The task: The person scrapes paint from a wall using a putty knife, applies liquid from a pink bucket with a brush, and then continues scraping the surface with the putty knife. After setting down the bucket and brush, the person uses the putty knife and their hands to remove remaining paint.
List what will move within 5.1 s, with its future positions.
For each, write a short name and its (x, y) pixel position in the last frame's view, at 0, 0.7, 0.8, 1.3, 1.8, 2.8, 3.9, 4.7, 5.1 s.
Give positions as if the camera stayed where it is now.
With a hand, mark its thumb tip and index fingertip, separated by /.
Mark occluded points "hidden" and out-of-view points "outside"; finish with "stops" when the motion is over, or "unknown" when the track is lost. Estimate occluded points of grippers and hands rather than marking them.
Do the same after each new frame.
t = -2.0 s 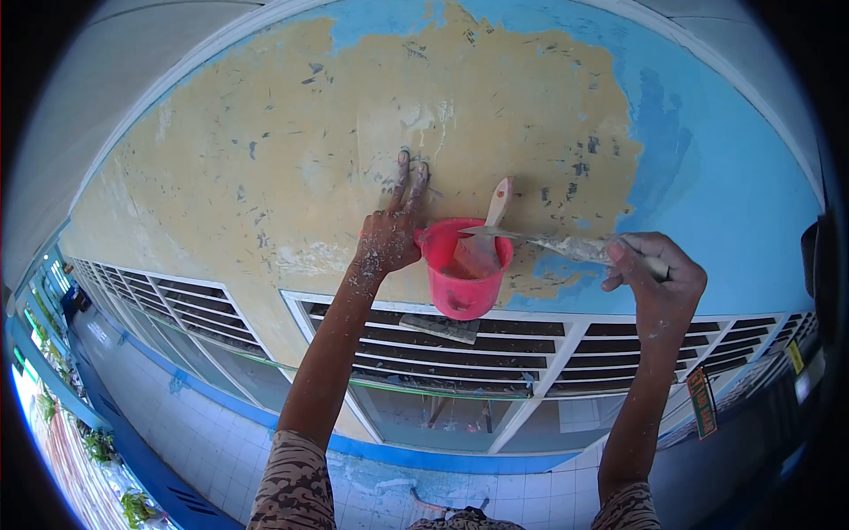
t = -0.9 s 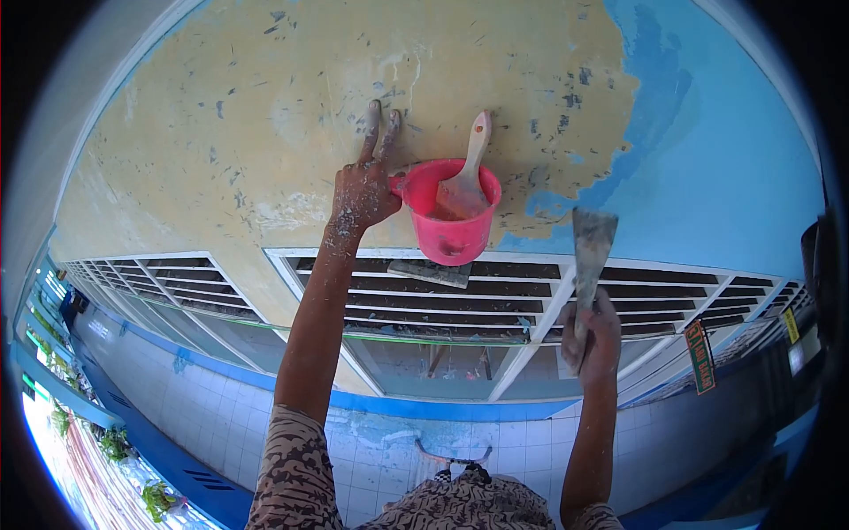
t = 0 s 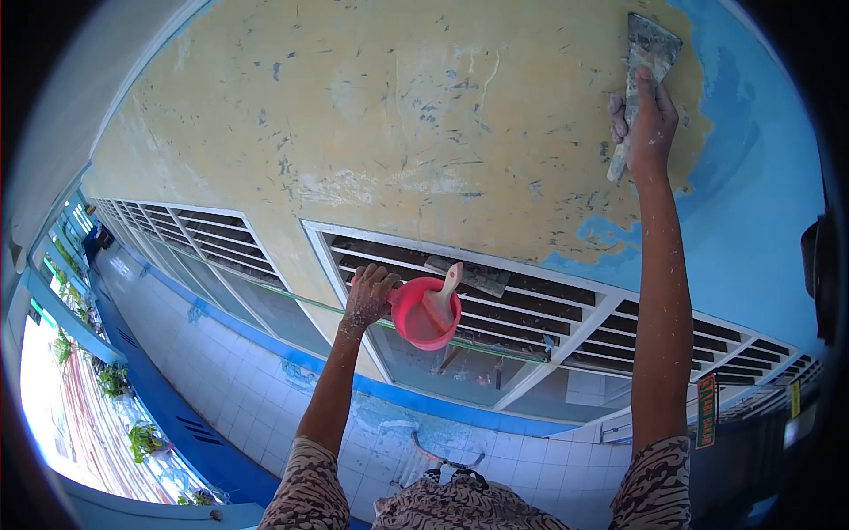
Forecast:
metal putty knife with white handle: (641, 86) (639, 98) (639, 105) (644, 46) (644, 50) outside (655, 20) (648, 14) (644, 7)
small pink bucket with handle: (426, 314) (420, 298) stops
paintbrush with pale handle: (444, 295) (434, 280) stops
left hand: (398, 295)/(398, 280) (396, 282)/(401, 260) stops
right hand: (639, 69)/(625, 74) (640, 76)/(624, 86) (642, 76)/(630, 89) outside/(612, 1) outside (638, 5)/outside outside outside outside

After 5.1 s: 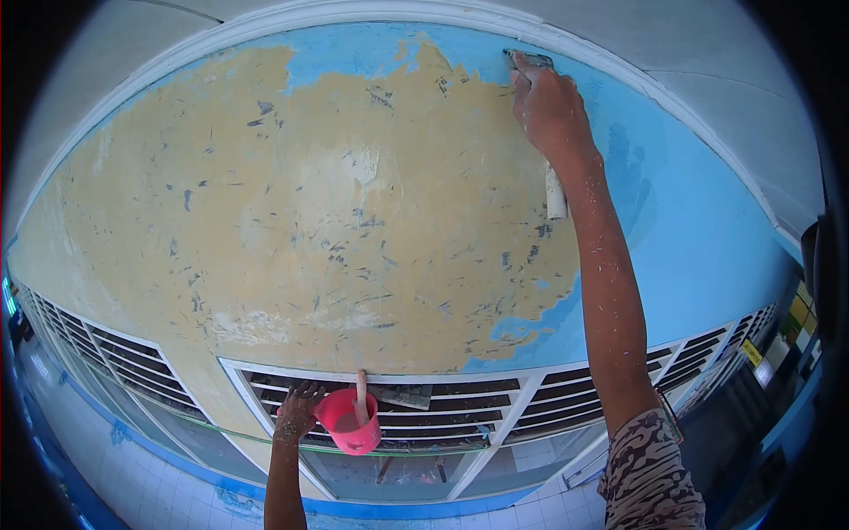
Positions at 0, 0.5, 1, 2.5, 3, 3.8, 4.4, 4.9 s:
metal putty knife with white handle: (543, 113) (532, 143) (529, 113) (511, 106) (513, 127) (513, 110) (503, 106) (495, 141)
right hand: (517, 77)/(515, 57) (508, 114)/(514, 100) (505, 82)/(505, 66) (487, 63)/(489, 44) (495, 91)/(500, 84) (491, 76)/(496, 72) (484, 66)/(486, 66) (468, 97)/(474, 98)

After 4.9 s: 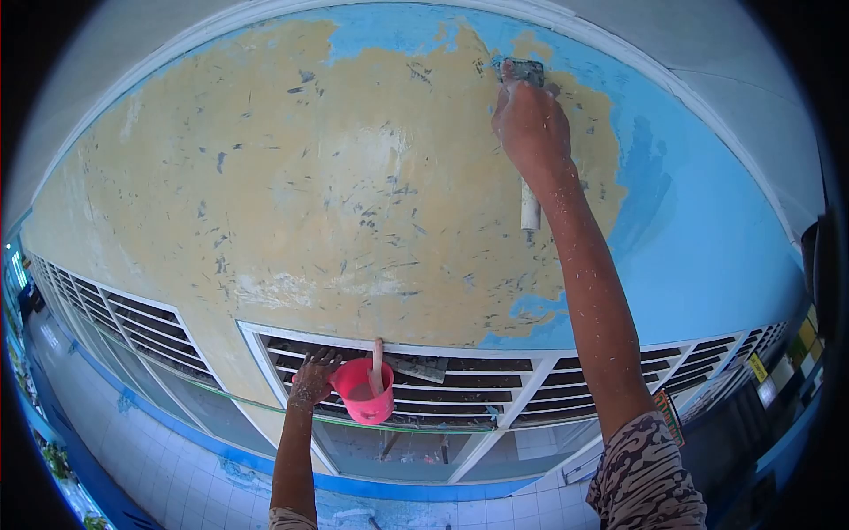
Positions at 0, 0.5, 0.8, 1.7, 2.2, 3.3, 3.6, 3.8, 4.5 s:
metal putty knife with white handle: (527, 122) (524, 91) (527, 95) (543, 129) (539, 98) (561, 113) (562, 133) (563, 128) (565, 136)
small pink bucket with handle: (365, 391) (365, 391) (365, 390) (365, 391) (361, 409) (389, 432) (405, 416) (425, 388) (433, 350)
paintbrush with pale handle: (377, 368) (376, 370) (377, 369) (376, 369) (378, 394) (407, 406) (426, 395) (450, 368) (455, 324)
left hand: (338, 384)/(340, 358) (335, 382)/(339, 357) (332, 382)/(340, 356) (333, 381)/(338, 357) (329, 396)/(344, 375) (338, 424)/(351, 402) (354, 409)/(365, 378) (377, 388)/(387, 344) (379, 331)/(397, 275)
right hand: (504, 79)/(509, 81) (503, 44)/(506, 34) (504, 52)/(512, 48) (521, 87)/(528, 79) (517, 58)/(521, 48) (548, 77)/(551, 70) (544, 94)/(546, 85) (544, 88)/(546, 84) (549, 92)/(550, 79)

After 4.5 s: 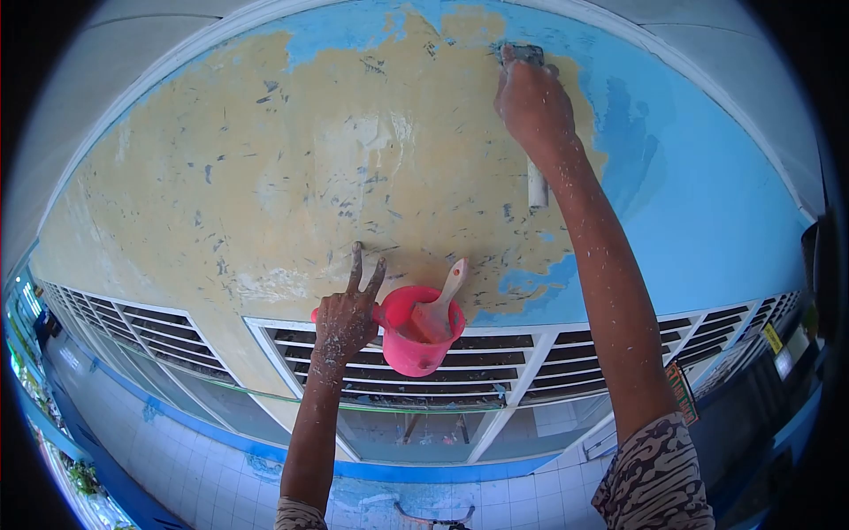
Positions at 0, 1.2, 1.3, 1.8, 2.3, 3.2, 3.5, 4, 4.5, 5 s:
metal putty knife with white handle: (529, 106) (539, 100) (535, 75) (525, 92) (516, 68) (497, 65) (493, 66) (493, 111) (545, 99) (536, 83)
small pink bucket with handle: (421, 330) (411, 331) (411, 332) (406, 332) stops
left hand: (368, 315)/(379, 260) (359, 314)/(364, 261) stops
right hand: (504, 64)/(507, 50) (513, 65)/(516, 51) (512, 43)/(516, 32) (503, 57)/(509, 47) (496, 31)/(500, 20) (478, 25)/(483, 22) (474, 31)/(481, 27) (469, 77)/(473, 66) (522, 62)/(529, 51) (511, 39)/(514, 28)

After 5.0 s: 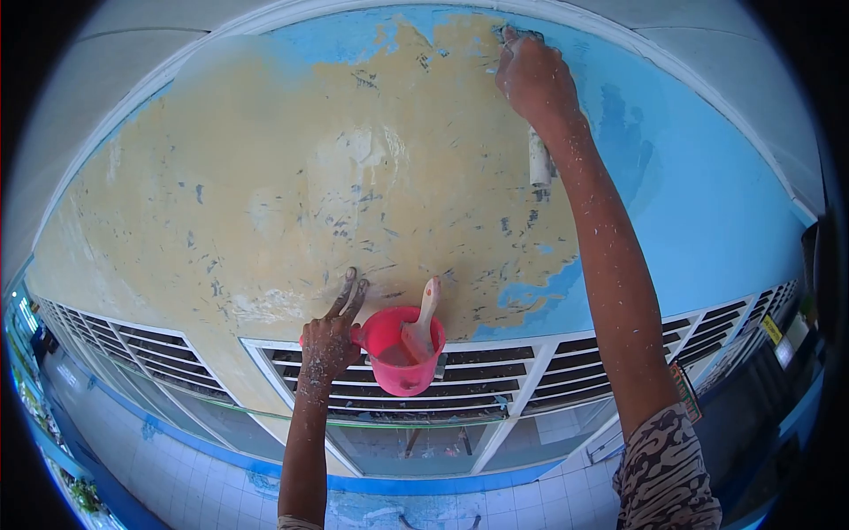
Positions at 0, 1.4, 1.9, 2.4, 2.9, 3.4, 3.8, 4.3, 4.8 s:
metal putty knife with white handle: (531, 93) (454, 80) (451, 89) (449, 82) (460, 87) (465, 84) (463, 95) (461, 72) (476, 94)
right hand: (505, 48)/(507, 37) (427, 54)/(430, 43) (420, 50)/(429, 43) (423, 55)/(431, 42) (431, 43)/(439, 37) (437, 54)/(446, 43) (433, 56)/(441, 48) (435, 41)/(443, 32) (444, 48)/(450, 38)

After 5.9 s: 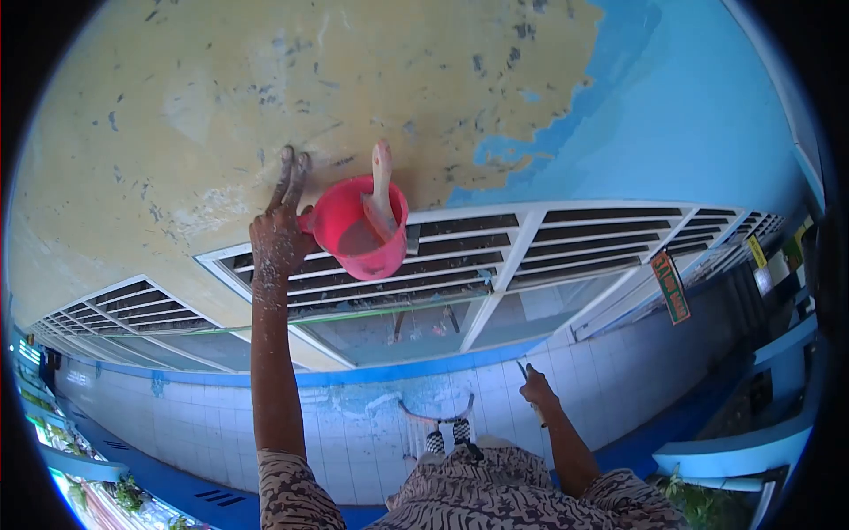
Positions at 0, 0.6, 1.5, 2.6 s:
metal putty knife with white handle: (525, 375) (505, 261) (499, 238) (492, 241)
small pink bucket with handle: (361, 228) (361, 229) (362, 233) (442, 405)
paintbrush with pale handle: (381, 193) (377, 191) (378, 204) (451, 393)
left hand: (311, 210)/(304, 157) (321, 212)/(308, 157) (318, 206)/(314, 163) (411, 407)/(407, 407)
right hand: (524, 384)/(524, 360) (515, 276)/(510, 248) (503, 255)/(498, 223) (494, 251)/(495, 226)

